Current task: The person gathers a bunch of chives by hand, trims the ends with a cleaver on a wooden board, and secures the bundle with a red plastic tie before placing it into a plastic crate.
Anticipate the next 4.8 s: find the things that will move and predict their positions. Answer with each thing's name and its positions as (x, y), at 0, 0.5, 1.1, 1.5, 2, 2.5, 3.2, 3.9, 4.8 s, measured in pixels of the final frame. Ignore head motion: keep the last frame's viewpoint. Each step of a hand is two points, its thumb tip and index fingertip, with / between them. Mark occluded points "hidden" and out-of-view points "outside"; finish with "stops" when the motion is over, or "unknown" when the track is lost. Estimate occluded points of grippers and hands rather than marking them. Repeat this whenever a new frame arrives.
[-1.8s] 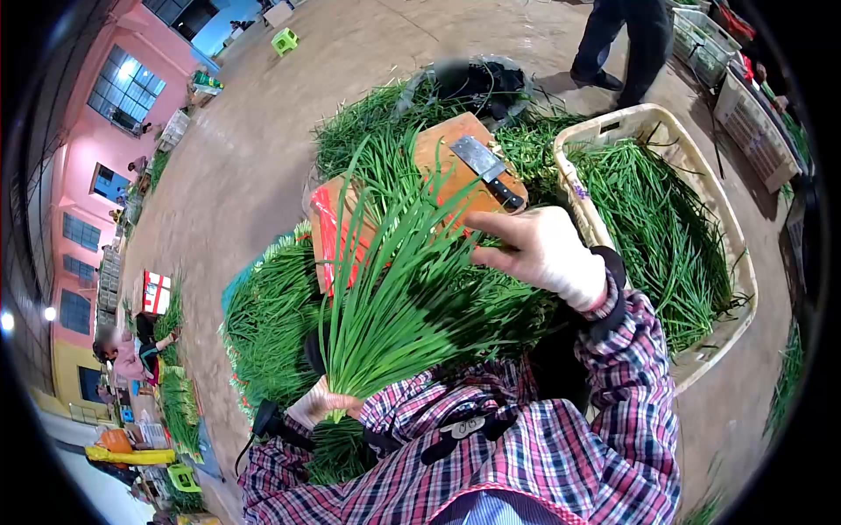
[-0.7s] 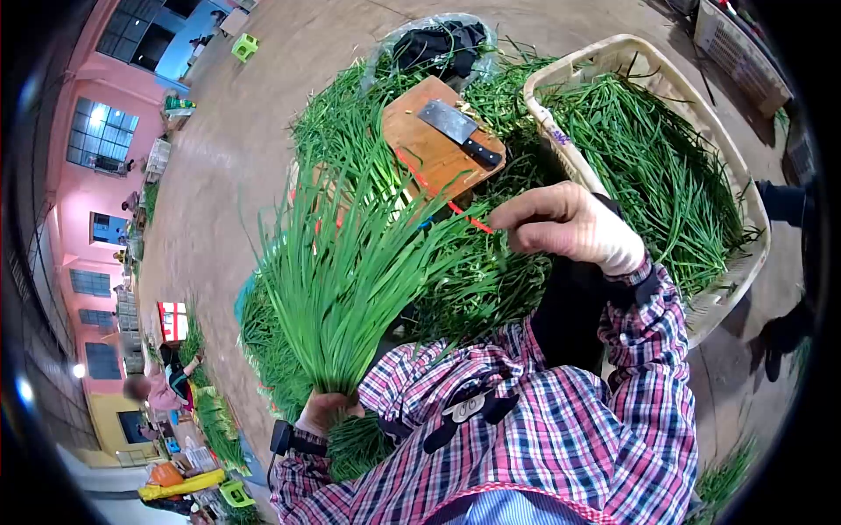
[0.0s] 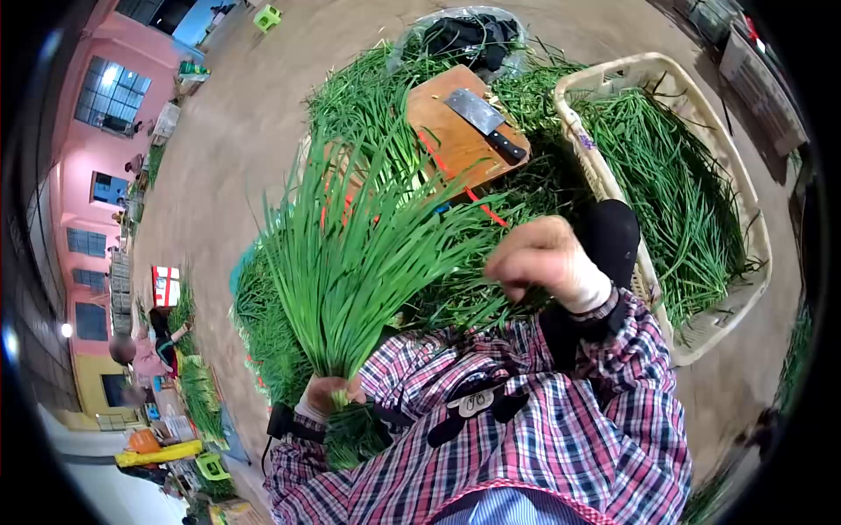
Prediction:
bunch of green chives: (348, 278) (229, 234) (227, 245) (225, 239) (376, 149) (379, 146) (377, 151) (379, 150) (369, 142)
left hand: (339, 380)/(353, 370) (241, 271)/(258, 246) (230, 269)/(241, 246) (229, 255)/(241, 234) (385, 170)/(396, 169) (394, 174)/(405, 172) (382, 174)/(378, 214) (371, 177)/(365, 189) (394, 162)/(385, 140)
right hand: (503, 276)/(497, 284) (469, 294)/(455, 274) (366, 247)/(366, 232) (361, 238)/(364, 236) (412, 283)/(415, 275) (389, 159)/(414, 155) (382, 162)/(403, 158) (386, 164)/(402, 155) (394, 169)/(388, 151)

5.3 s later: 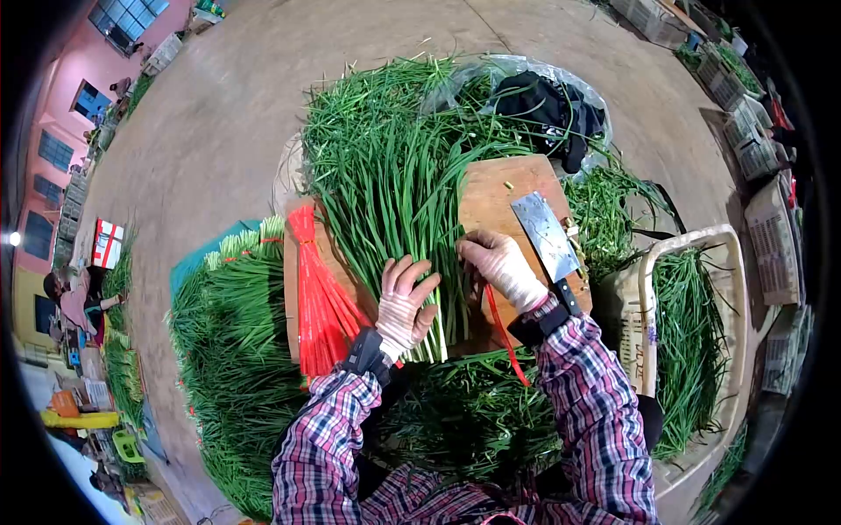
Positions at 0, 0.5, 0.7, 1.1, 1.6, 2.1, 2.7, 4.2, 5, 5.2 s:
single chive leaf: hidden hidden (480, 211) (510, 264) (425, 304) hidden hidden hidden hidden hidden
right hand: (462, 246)/(460, 247) (440, 217)/(442, 226) (471, 223)/(468, 232) (506, 270)/(496, 274) (429, 331)/(422, 322) (456, 300)/(447, 299) (453, 193)/(451, 184) (437, 194)/(452, 199) (429, 216)/(431, 211) (444, 194)/(445, 189)

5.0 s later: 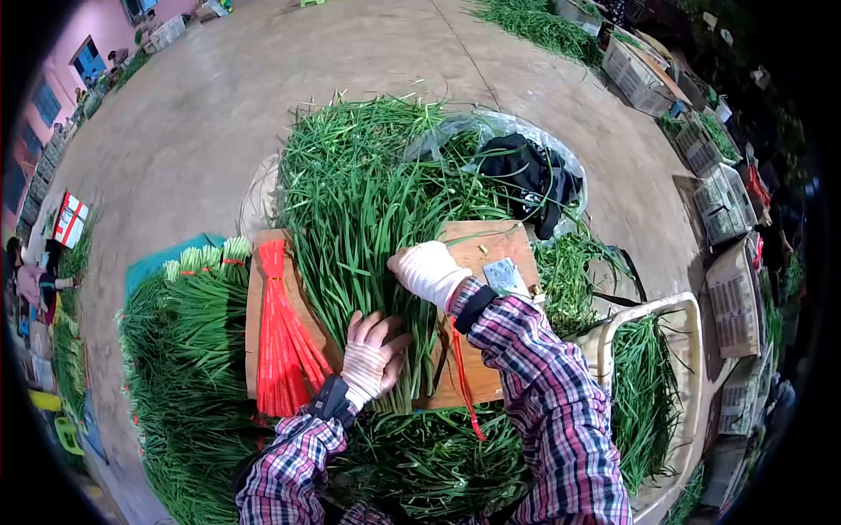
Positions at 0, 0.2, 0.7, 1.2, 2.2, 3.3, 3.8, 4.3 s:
red plastic tie: (463, 374) (463, 374) (463, 374) (463, 374) (463, 374) (463, 374) (463, 374) (479, 403)
left hand: (398, 362)/(410, 338) (397, 361)/(408, 339) (399, 356)/(409, 342) (387, 383)/(397, 362) (413, 370)/(431, 342) (429, 365)/(425, 348) (444, 367)/(433, 358) (406, 452)/(390, 450)
right hand: (403, 272)/(406, 268) (422, 253)/(423, 248) (673, 383)/(678, 378) outside (436, 245)/(431, 240) (458, 222)/(459, 219) (465, 366)/(470, 342) (472, 490)/(460, 474)

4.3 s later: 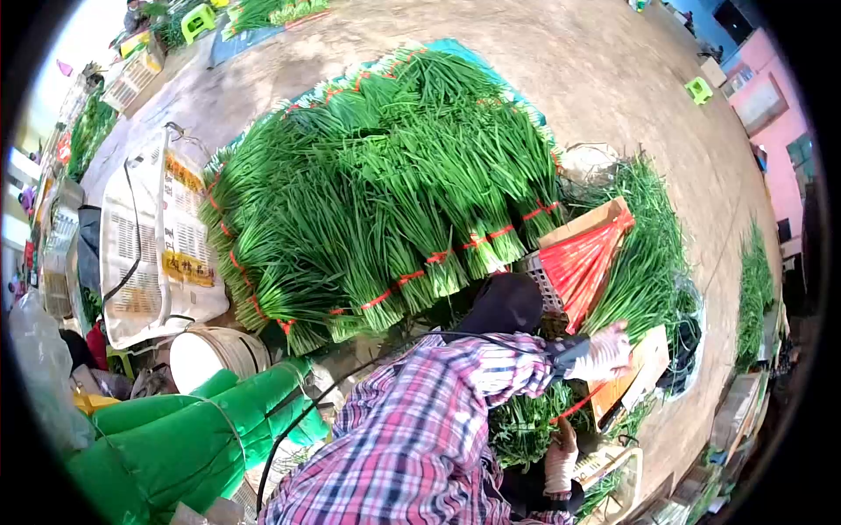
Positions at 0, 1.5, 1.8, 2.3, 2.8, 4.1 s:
bunch of green chives: (637, 282) (637, 282) (637, 282) (637, 282) (637, 282) (628, 310)
red plastic tie: (582, 400) (558, 355) (555, 346) (570, 357) (613, 410) (563, 375)
left hand: (622, 375)/(616, 367) (598, 403)/(593, 404) (609, 344)/(598, 353) (612, 359)/(612, 367) (622, 323)/(613, 316) (637, 304)/(626, 327)
right hand: (554, 436)/(563, 420) (582, 409)/(578, 407) (577, 442)/(577, 439) (593, 429)/(601, 408) (650, 417)/(643, 407) (628, 336)/(617, 336)

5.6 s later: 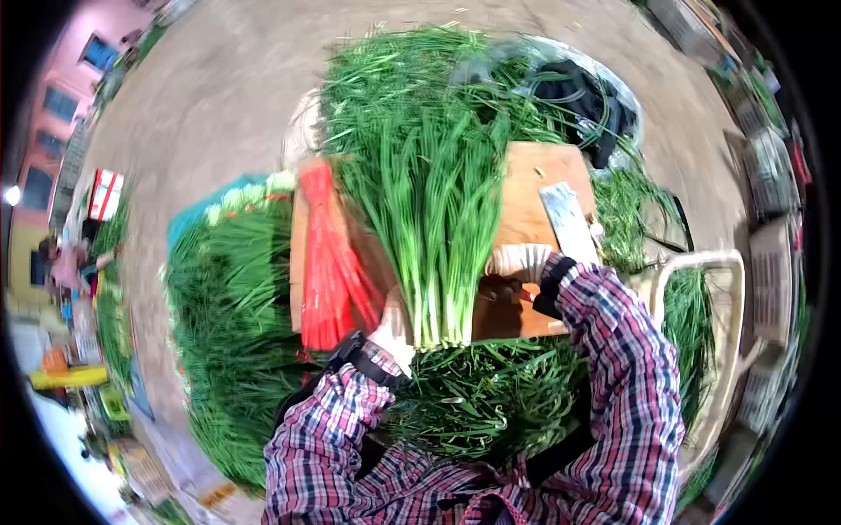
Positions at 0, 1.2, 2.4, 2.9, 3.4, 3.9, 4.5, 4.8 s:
red plastic tie: (523, 294) (402, 249) (492, 270) (366, 261) (409, 250) (386, 266) (503, 275) (502, 277)
left hand: (420, 275)/(447, 270) (410, 263)/(426, 259) (379, 263)/(387, 272) (370, 254)/(379, 260) (415, 258)/(410, 264) (391, 265)/(396, 273) (385, 272)/(391, 276) (379, 274)/(386, 279)
right hand: (475, 274)/(477, 289) (476, 276)/(468, 273) (510, 271)/(523, 278) (494, 261)/(503, 272) (460, 273)/(463, 271) (508, 266)/(507, 263) (432, 398)/(428, 380) (421, 383)/(414, 360)

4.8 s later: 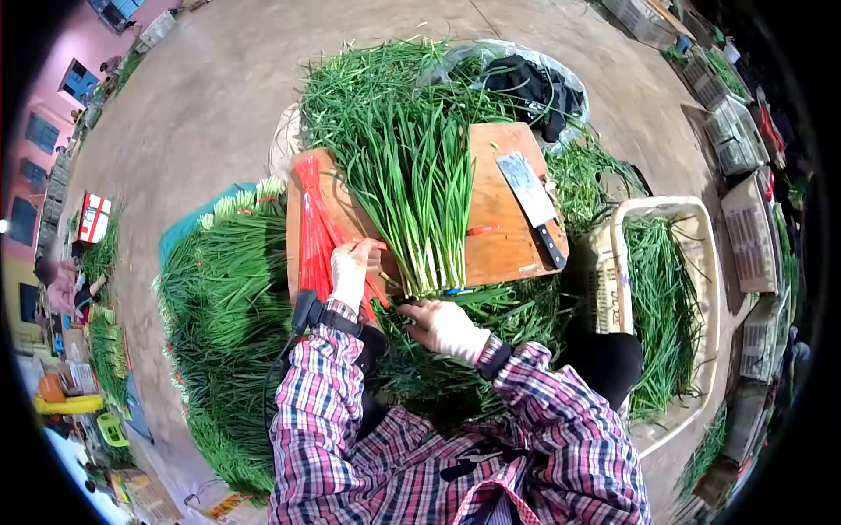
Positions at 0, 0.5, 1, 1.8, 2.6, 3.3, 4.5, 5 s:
red plastic tie: (473, 231) (363, 245) stops
left hand: (367, 237)/(373, 243) (441, 245)/(451, 225) (440, 248)/(447, 226) (448, 250)/(462, 227) (446, 249)/(461, 217) (441, 241)/(436, 202) (435, 247)/(437, 215) (436, 245)/(436, 215)
right hand: (413, 331)/(404, 310) (480, 226)/(474, 228) (454, 218)/(462, 224) (476, 233)/(475, 241) (465, 266)/(459, 262) (450, 204)/(449, 195) (418, 181)/(427, 181) (422, 179)/(423, 179)

